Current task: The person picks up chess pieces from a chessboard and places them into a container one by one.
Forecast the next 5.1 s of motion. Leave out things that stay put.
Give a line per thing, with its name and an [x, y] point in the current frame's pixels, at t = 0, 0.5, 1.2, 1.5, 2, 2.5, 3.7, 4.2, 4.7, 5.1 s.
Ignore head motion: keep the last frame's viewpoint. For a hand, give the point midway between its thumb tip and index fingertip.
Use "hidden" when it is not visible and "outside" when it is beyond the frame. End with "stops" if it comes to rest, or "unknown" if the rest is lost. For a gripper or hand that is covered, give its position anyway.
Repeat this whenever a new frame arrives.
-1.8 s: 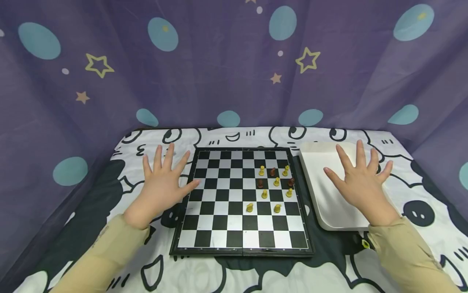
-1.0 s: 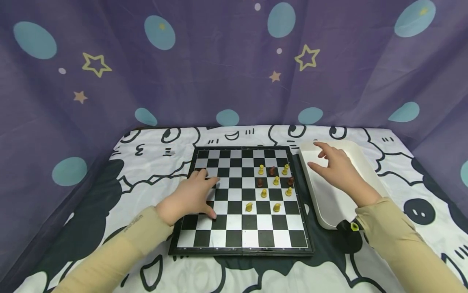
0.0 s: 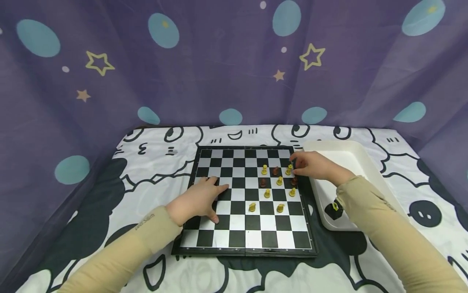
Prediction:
yellow chess pawn: [289, 170] [289, 170] [289, 171] [288, 171] [292, 168] [289, 167] [318, 149] [322, 157] [318, 161] [316, 162]
right hand: [286, 167] [284, 169] [284, 169] [283, 169] [287, 166] [284, 165] [313, 146] [316, 155] [312, 158] [311, 160]

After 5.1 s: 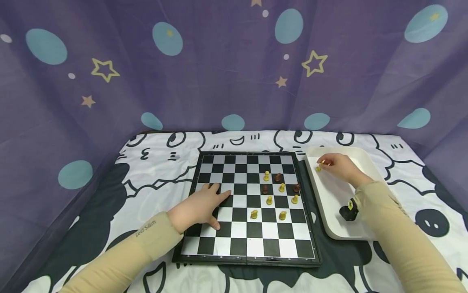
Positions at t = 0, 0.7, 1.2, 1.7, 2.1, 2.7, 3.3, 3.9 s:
right hand: [314, 165] [314, 165] [318, 164] [322, 165] [318, 167] [307, 165] [295, 174] [290, 185]

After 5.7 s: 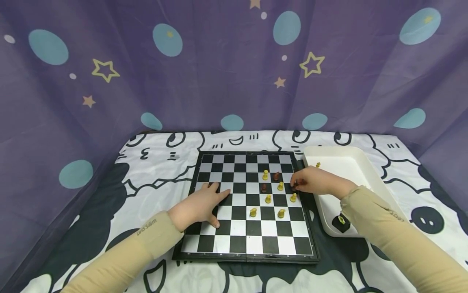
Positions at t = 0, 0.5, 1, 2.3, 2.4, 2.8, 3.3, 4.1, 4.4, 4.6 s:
dark brown chess pawn: [294, 188] [294, 187] [292, 179] [306, 169] [308, 166] [318, 159] [328, 161] [326, 165] stops
right hand: [289, 188] [289, 187] [288, 180] [299, 170] [302, 168] [313, 160] [322, 161] [320, 165] stops

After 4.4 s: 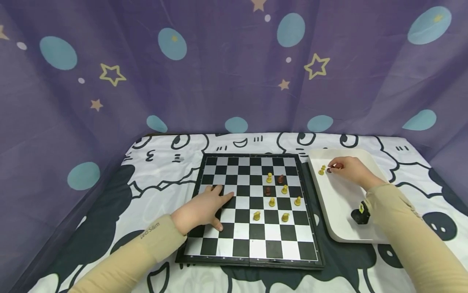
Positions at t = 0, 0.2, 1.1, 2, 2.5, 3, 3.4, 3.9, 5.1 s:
right hand: [324, 169] [324, 169] [325, 168] [321, 164] [316, 168] [310, 171] [301, 178] [290, 191] [291, 201]

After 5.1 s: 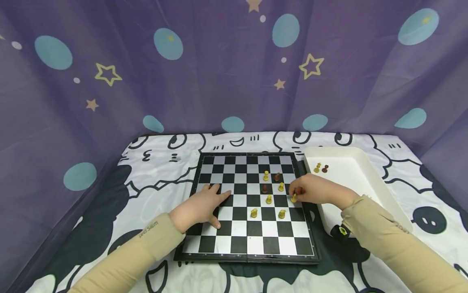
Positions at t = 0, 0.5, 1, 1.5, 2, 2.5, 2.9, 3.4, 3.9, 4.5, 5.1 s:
yellow chess pawn: [294, 198] [293, 196] [296, 185] [302, 183] [314, 178] [327, 171] [334, 167] stops
right hand: [288, 198] [288, 196] [290, 185] [297, 182] [310, 177] [322, 171] [328, 166] stops

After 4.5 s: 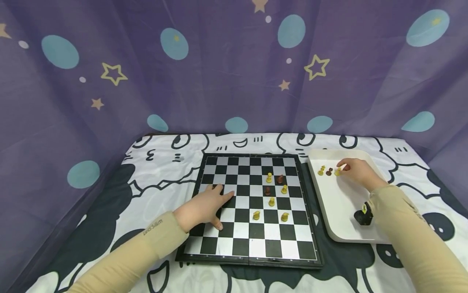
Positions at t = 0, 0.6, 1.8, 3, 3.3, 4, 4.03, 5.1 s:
right hand: [334, 169] [335, 170] [318, 165] [282, 170] [280, 172] [275, 175] [275, 175] [273, 181]

